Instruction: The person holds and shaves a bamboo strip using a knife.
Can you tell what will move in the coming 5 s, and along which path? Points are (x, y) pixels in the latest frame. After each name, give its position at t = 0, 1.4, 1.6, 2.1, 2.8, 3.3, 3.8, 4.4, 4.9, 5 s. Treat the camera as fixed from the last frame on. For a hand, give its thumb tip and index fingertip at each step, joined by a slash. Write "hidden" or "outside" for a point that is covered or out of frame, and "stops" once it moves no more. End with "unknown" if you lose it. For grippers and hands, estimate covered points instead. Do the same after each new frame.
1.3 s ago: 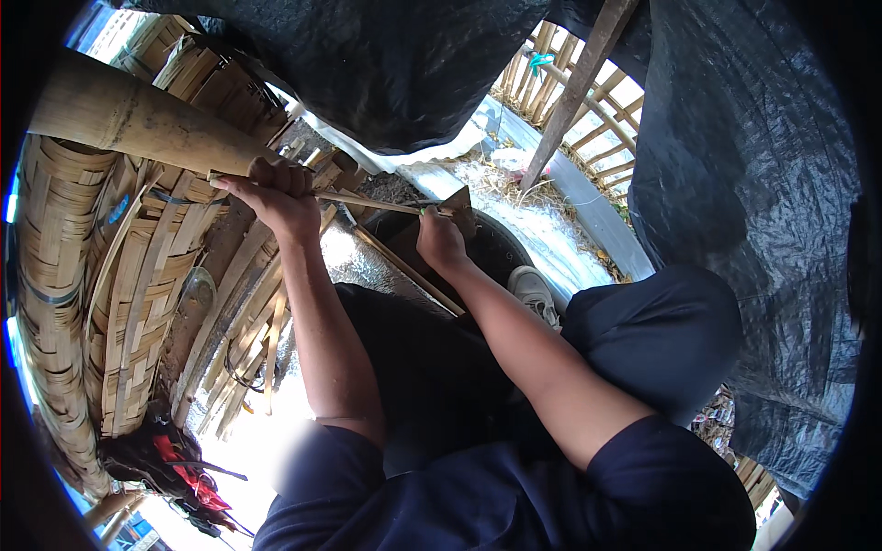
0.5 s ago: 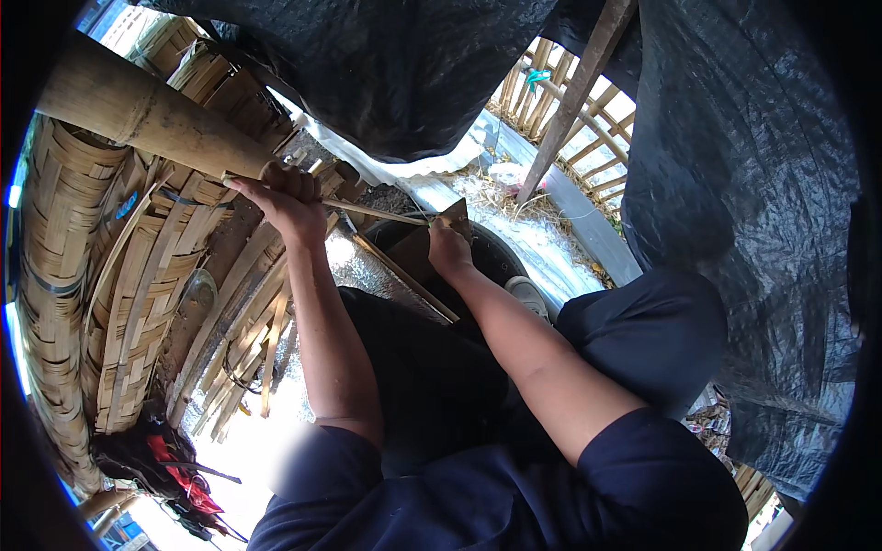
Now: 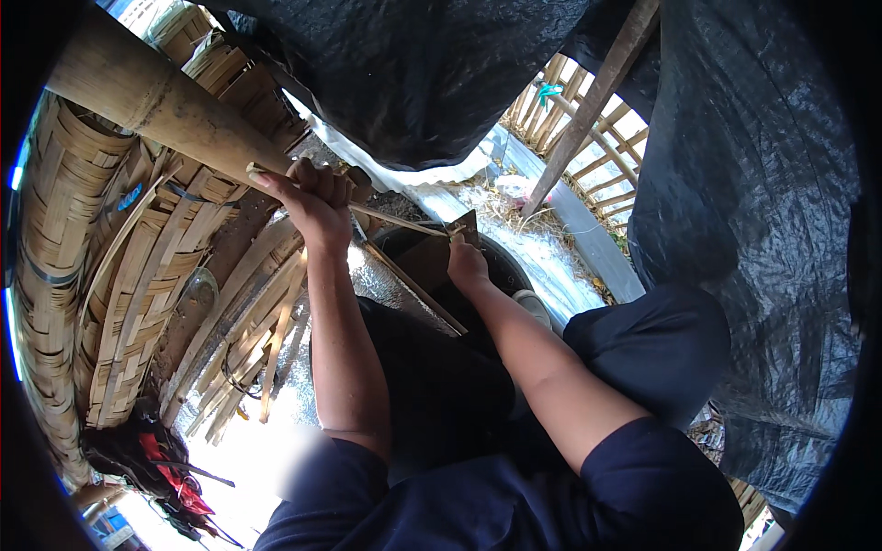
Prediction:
green-handled knife: (452, 236) (458, 241) (457, 238) (449, 236) (386, 225) (386, 208) (392, 215) (422, 222) (436, 228) (430, 224)
left hand: (253, 175)/(306, 195) (248, 177)/(303, 191) (262, 168)/(307, 177) (244, 174)/(296, 180) (218, 198)/(272, 212) (215, 202)/(271, 215) (218, 204)/(281, 211) (221, 206)/(280, 210) (223, 203)/(280, 210) (221, 196)/(280, 203)
right hand: (453, 247)/(458, 245) (459, 247)/(463, 252) (457, 239)/(461, 250) (456, 237)/(455, 247) (387, 228)/(391, 247) (392, 214)/(394, 235) (397, 221)/(399, 232) (421, 226)/(422, 245) (436, 229)/(440, 239) (430, 225)/(434, 238)

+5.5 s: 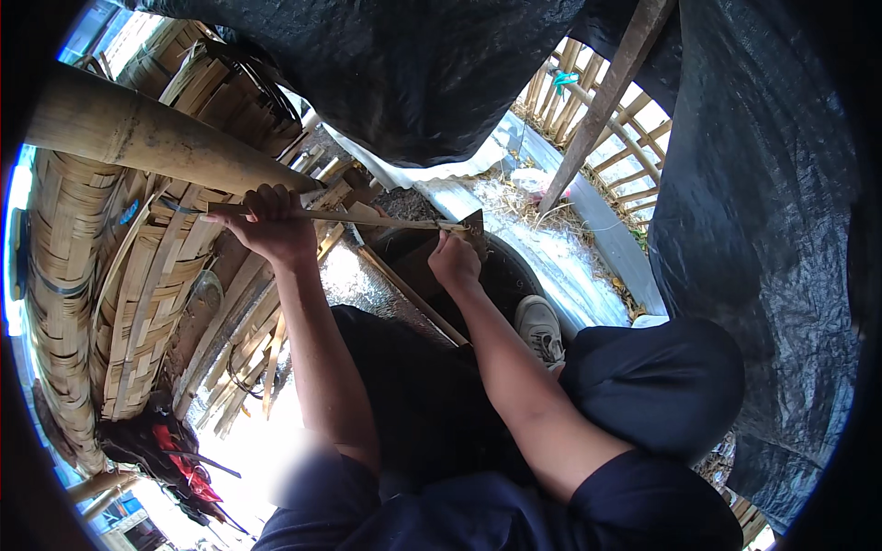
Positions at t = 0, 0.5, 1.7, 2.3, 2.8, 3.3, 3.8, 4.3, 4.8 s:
green-handled knife: (442, 230) (442, 232) (352, 235) (444, 243) (448, 243) (428, 240) (470, 264) (470, 242) (424, 235)
left hand: (204, 221)/(260, 222) (203, 217)/(260, 219) (203, 218)/(259, 222) (211, 214)/(267, 217) (216, 207)/(271, 211) (218, 207)/(275, 210) (216, 204)/(277, 207) (213, 219)/(278, 216) (212, 218)/(272, 217)
right hand: (435, 234)/(442, 247) (435, 236)/(440, 249) (369, 240)/(377, 245) (429, 244)/(437, 254) (438, 244)/(444, 250) (427, 246)/(436, 254) (469, 268)/(473, 279) (472, 244)/(470, 254) (423, 239)/(429, 252)

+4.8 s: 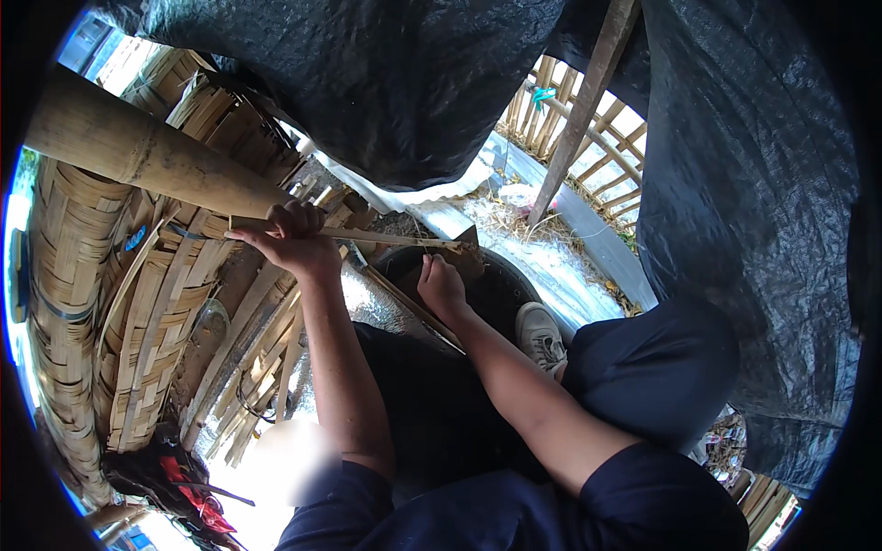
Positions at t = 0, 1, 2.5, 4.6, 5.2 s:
green-handled knife: (426, 252) (438, 250) (425, 246) (468, 271) (457, 264)
left hand: (228, 239)/(286, 238) (220, 239)/(276, 238) (306, 208)/(331, 223) (271, 211)/(309, 222) (269, 208)/(303, 218)
right hand: (425, 256)/(431, 268) (437, 254)/(441, 272) (428, 258)/(433, 258) (469, 281)/(474, 281) (455, 271)/(462, 273)

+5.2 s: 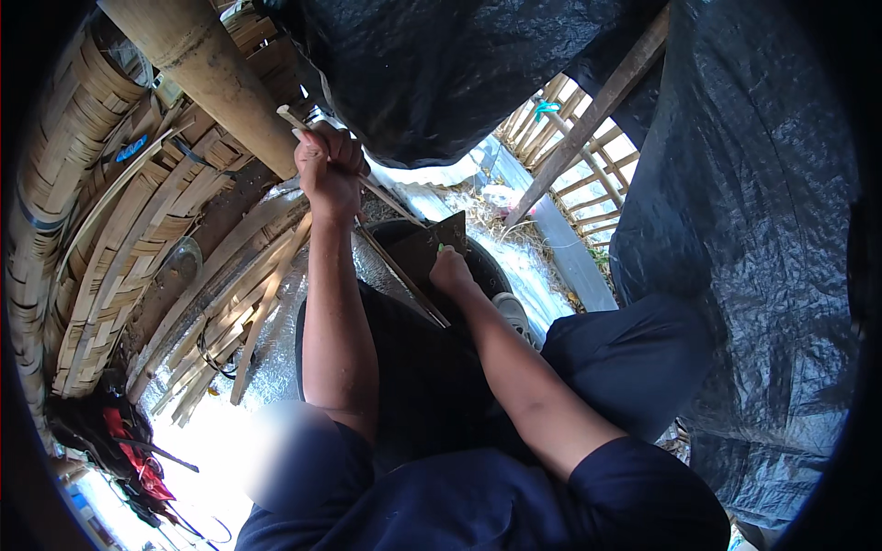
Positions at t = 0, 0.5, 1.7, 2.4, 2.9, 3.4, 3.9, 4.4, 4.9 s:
thin bamboo strip: (362, 179) (359, 178) (348, 173) (351, 179) (336, 180) (340, 181) (348, 181) stops
green-handled knife: (441, 245) (436, 239) (416, 225) (425, 247) (447, 229) (480, 230) (501, 244) (453, 269) (485, 239)
left hand: (307, 134)/(331, 156) (300, 129)/(327, 149) (286, 131)/(318, 144) (261, 137)/(298, 159) (215, 167)/(257, 183) (218, 164)/(260, 182) stops
right hand: (439, 251)/(444, 255) (438, 248)/(440, 246) (417, 236)/(420, 234) (421, 254)/(423, 254) (451, 227)/(453, 238) (485, 228)/(484, 236) (498, 242)/(496, 250) (456, 273)/(462, 274) (485, 242)/(492, 246)

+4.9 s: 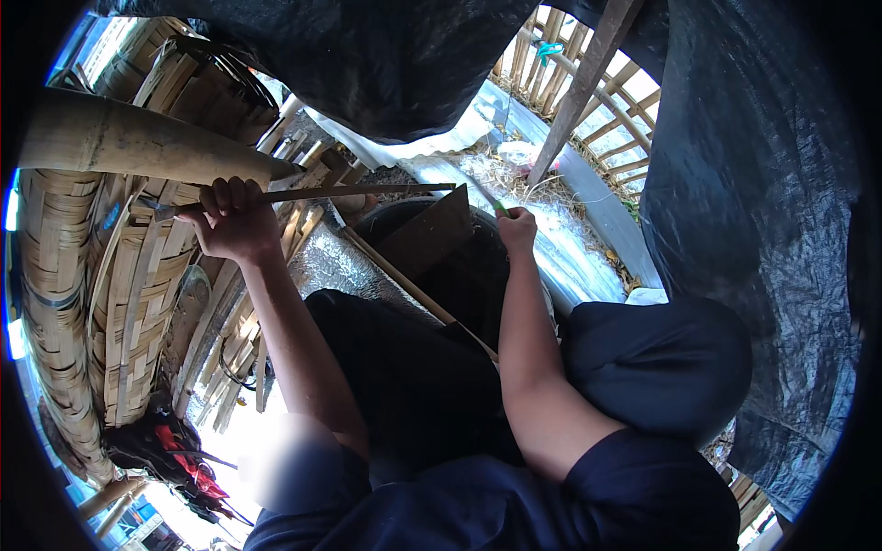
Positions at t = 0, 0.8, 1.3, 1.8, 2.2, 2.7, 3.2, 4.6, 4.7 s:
green-handled knife: (498, 208) (478, 202) (440, 243) (446, 218) (483, 193) (473, 191) (434, 203) (337, 206) (333, 208)
left hand: (175, 213)/(218, 219) (174, 216)/(216, 221) (174, 215)/(217, 220) (173, 214)/(216, 219) (187, 200)/(229, 197) (210, 177)/(247, 173) (214, 174)/(256, 169) (190, 205)/(232, 208) (193, 203)/(232, 210)
right hand: (497, 211)/(508, 215) (472, 208)/(486, 214) (442, 243)/(453, 243) (453, 215)/(462, 217) (484, 192)/(489, 199) (476, 191)/(477, 196) (423, 213)/(430, 212) (349, 225)/(353, 215) (349, 226)/(353, 216)

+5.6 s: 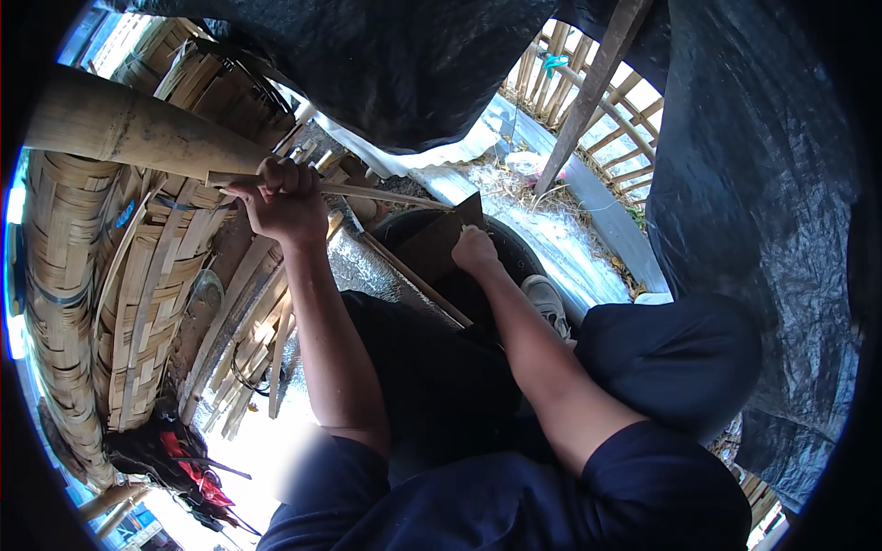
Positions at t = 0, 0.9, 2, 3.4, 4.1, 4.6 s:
thin bamboo strip: (336, 189) (325, 209) (335, 191) (324, 202) (330, 193) (332, 192)
green-handled knife: (463, 226) (365, 220) (432, 210) (364, 212) (444, 215) (444, 216)
left hand: (221, 189)/(273, 190) (218, 205)/(248, 219) (214, 193)/(260, 197) (208, 205)/(253, 204) (213, 197)/(259, 198) (218, 188)/(263, 191)
right hand: (463, 237)/(468, 238) (372, 230)/(383, 214) (423, 224)/(424, 227) (379, 222)/(384, 227) (436, 224)/(440, 227) (435, 225)/(440, 231)

